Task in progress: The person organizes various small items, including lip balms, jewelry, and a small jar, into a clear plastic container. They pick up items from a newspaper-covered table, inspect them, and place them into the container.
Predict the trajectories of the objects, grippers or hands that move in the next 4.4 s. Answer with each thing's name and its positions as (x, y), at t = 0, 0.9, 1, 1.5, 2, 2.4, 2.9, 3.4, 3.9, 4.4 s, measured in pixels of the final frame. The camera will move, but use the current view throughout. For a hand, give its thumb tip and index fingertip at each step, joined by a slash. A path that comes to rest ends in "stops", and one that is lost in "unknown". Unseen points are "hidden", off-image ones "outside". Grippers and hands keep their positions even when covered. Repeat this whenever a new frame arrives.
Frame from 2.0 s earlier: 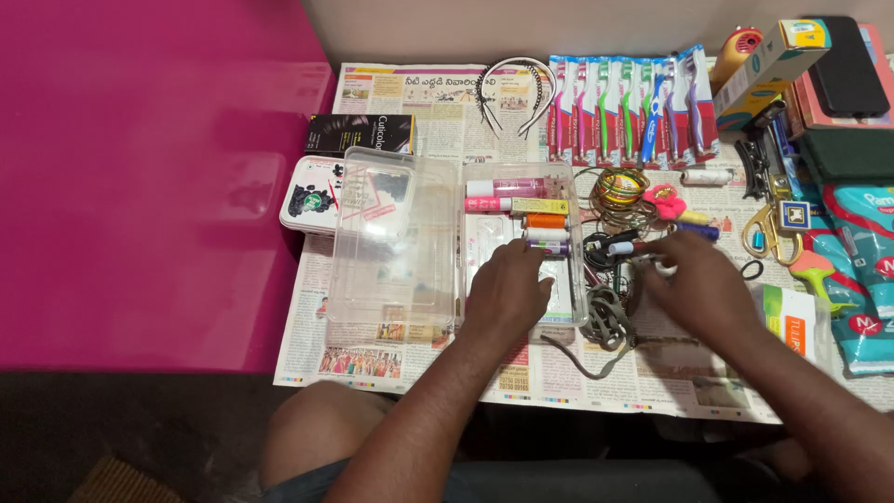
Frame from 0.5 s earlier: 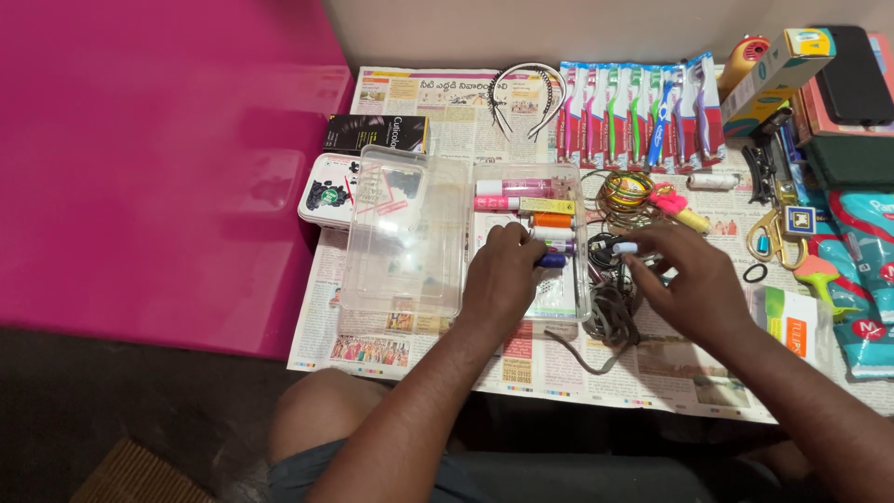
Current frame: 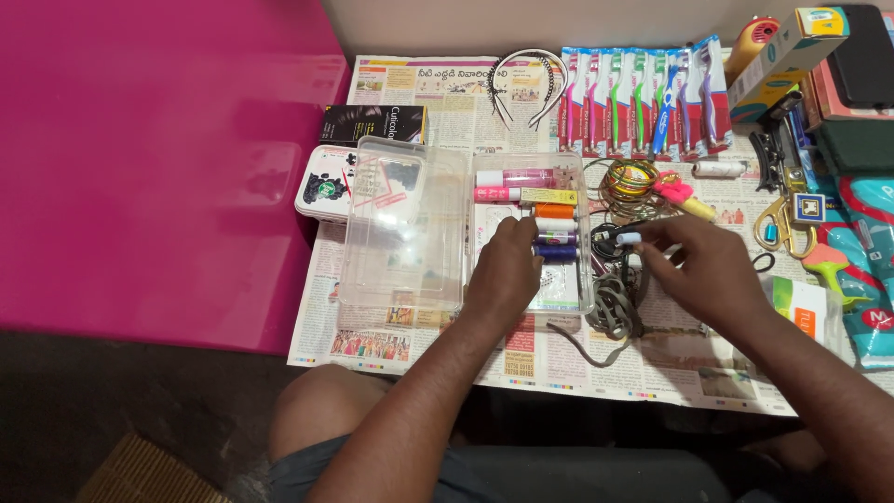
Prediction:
dark blue thread spool: (555, 251) (557, 252) (557, 251) (557, 251) (556, 252) (565, 254) (595, 231) (595, 230) (610, 240) (604, 268)
left hand: (541, 262)/(535, 231) (536, 262)/(545, 248) (535, 263)/(546, 250) (527, 258)/(541, 240) (533, 245)/(527, 252) (539, 253)/(544, 249) (574, 249)/(577, 236) (577, 248)/(568, 228) (581, 248)/(585, 230) (567, 263)/(589, 245)
right hand: (640, 249)/(643, 232) (625, 247)/(623, 251) (633, 243)/(622, 245) (733, 177)/(723, 146) (714, 202)/(715, 184) (613, 262)/(609, 223) (611, 264)/(607, 259) (609, 268)/(603, 281) (633, 248)/(631, 263) (635, 257)/(635, 263)

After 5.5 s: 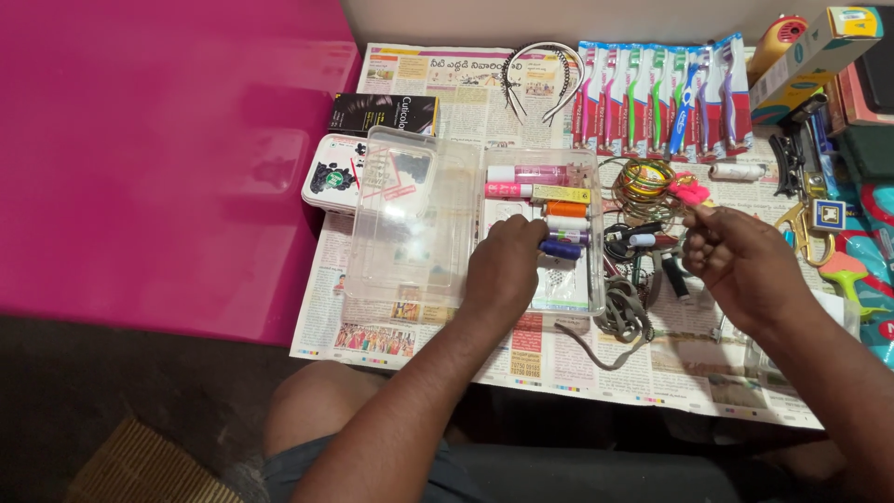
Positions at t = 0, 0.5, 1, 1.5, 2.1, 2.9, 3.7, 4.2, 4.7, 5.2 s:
yellow thread spool: (703, 211) (703, 211) (703, 211) (716, 212) (631, 250) (596, 261) (602, 278) (612, 269) (611, 245) (572, 245)
left hand: (529, 248)/(541, 235) (550, 261)/(545, 247) (553, 265)/(548, 246) (552, 253)/(539, 244) (607, 279)/(613, 229) (581, 264)/(581, 254) (587, 275)/(591, 262) (587, 265)/(603, 254) (593, 260)/(591, 237) (550, 249)/(548, 247)
right hand: (707, 211)/(696, 222) (715, 207)/(701, 219) (764, 204)/(751, 207) (720, 244)/(718, 229) (664, 279)/(670, 270) (619, 283)/(616, 251) (631, 280)/(631, 267) (639, 282)/(640, 270) (629, 256)/(611, 264) (624, 264)/(605, 255)

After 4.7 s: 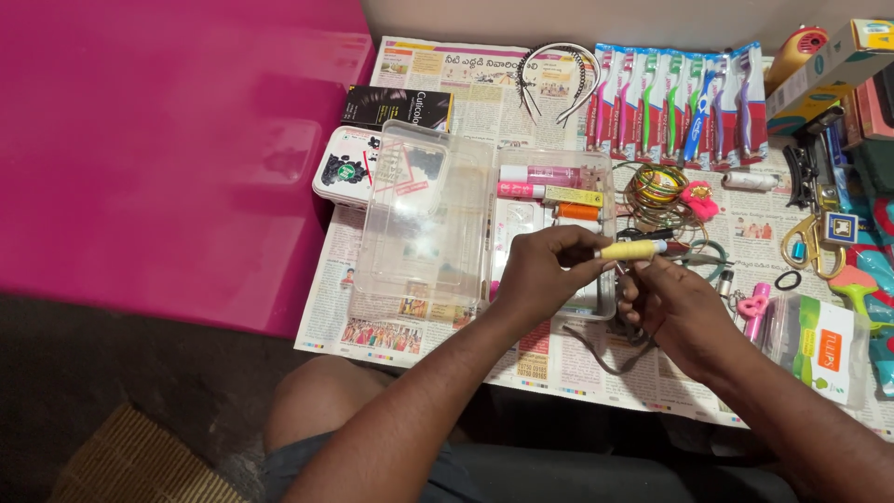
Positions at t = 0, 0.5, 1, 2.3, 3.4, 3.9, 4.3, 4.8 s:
yellow thread spool: (630, 250) (590, 248) (577, 271) (586, 270) stops
dark green thread spool: (688, 288) (688, 288) (688, 288) (688, 288) (687, 281) (655, 279) (681, 255) (723, 253)
left hand: (609, 264)/(608, 242) (566, 252)/(564, 250) (551, 271)/(562, 269) (581, 292)/(565, 288) (581, 273)/(564, 263) (625, 311)/(607, 276) (608, 279)/(595, 262) (578, 233)/(567, 236)
right hand: (645, 263)/(626, 269) (639, 270)/(620, 260) (715, 238)/(704, 224) (831, 218)/(853, 200) (683, 292)/(708, 284) (662, 280)/(654, 256) (689, 256)/(693, 233) (731, 239)/(754, 200)

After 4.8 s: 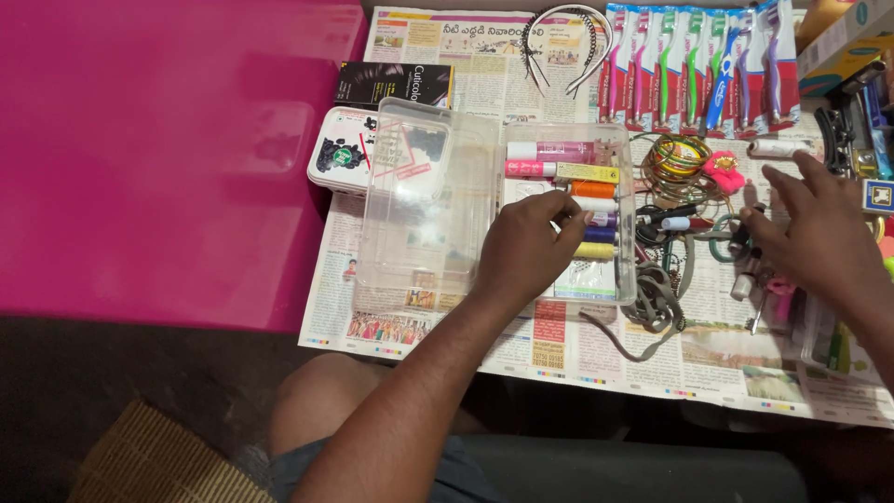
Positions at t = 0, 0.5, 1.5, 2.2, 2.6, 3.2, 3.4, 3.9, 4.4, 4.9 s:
white thread spool: (778, 148) (763, 198) (650, 204) (596, 268) (597, 263) (594, 272) stops
dark green thread spool: (742, 235) (742, 235) (742, 235) (742, 235) (742, 235) (742, 235) (742, 235) (739, 237) (718, 228) (631, 256)
left hand: (588, 217)/(575, 220) (586, 225)/(575, 226) (627, 266)/(612, 220) (572, 272)/(581, 257) (576, 263)/(583, 254) (560, 263)/(570, 253) (575, 276)/(569, 254) (569, 275)/(568, 261) (588, 257)/(577, 238) (634, 267)/(624, 251)
right hand: (748, 216)/(773, 174) (777, 193)/(781, 165) (684, 199)/(674, 194) (726, 248)/(719, 234) (716, 283)/(732, 258) (743, 267)/(761, 234) (746, 269)/(775, 226) (726, 257)/(743, 219) (698, 257)/(732, 198) (620, 318)/(649, 236)

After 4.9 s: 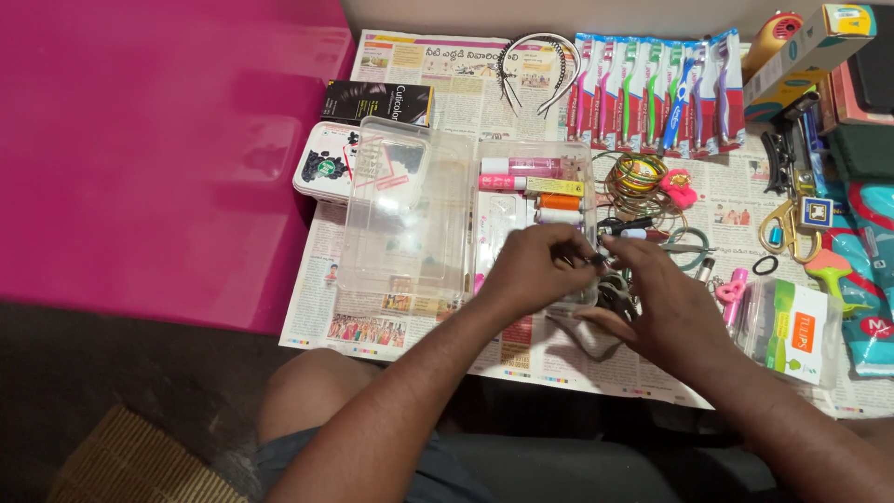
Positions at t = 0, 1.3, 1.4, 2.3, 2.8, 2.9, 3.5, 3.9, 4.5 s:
dark green thread spool: (595, 261) (563, 293) stops
black thread spool: (636, 224) (636, 224) (636, 224) (632, 226) (633, 238) (637, 238) (753, 246) (744, 259) (747, 251)
left hand: (596, 271)/(588, 256) (562, 264)/(539, 270) (560, 264)/(538, 271) (560, 266)/(538, 267) (561, 257)/(541, 256) (566, 252)/(546, 254) (559, 275)/(532, 286) (563, 303)/(540, 306) (547, 287)/(526, 291)
right hand: (584, 318)/(610, 242) (711, 238)/(712, 216) (695, 246)/(698, 220) (649, 286)/(637, 223) (644, 263)/(651, 238) (645, 257)/(657, 239) (747, 236)/(766, 229) (742, 253)/(758, 238) (758, 245)/(765, 227)

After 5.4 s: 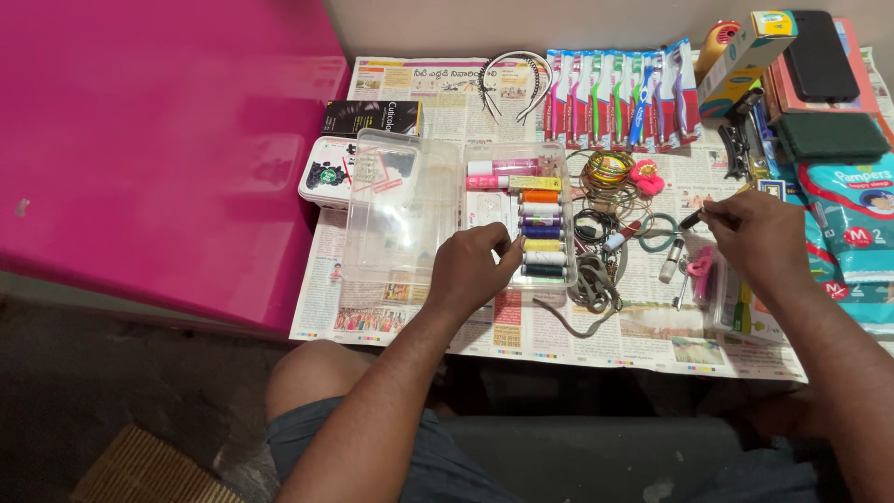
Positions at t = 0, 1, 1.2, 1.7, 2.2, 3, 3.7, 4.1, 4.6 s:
black thread spool: (691, 219) (599, 241) (591, 244) (586, 248) (582, 250) (591, 242) (634, 221) (633, 220) (631, 229)
left hand: (521, 244)/(504, 257) (583, 265)/(577, 245) (570, 259)/(566, 247) (562, 252)/(564, 243) (559, 260)/(562, 243) (548, 245)/(545, 223) (498, 204)/(491, 198) (470, 191)/(462, 189) (483, 191)/(472, 182)
right hand: (703, 216)/(709, 206) (633, 238)/(626, 227) (621, 245)/(616, 230) (614, 259)/(604, 240) (611, 261)/(600, 241) (615, 254)/(606, 237) (657, 228)/(652, 216) (656, 230)/(652, 216) (649, 237)/(645, 222)

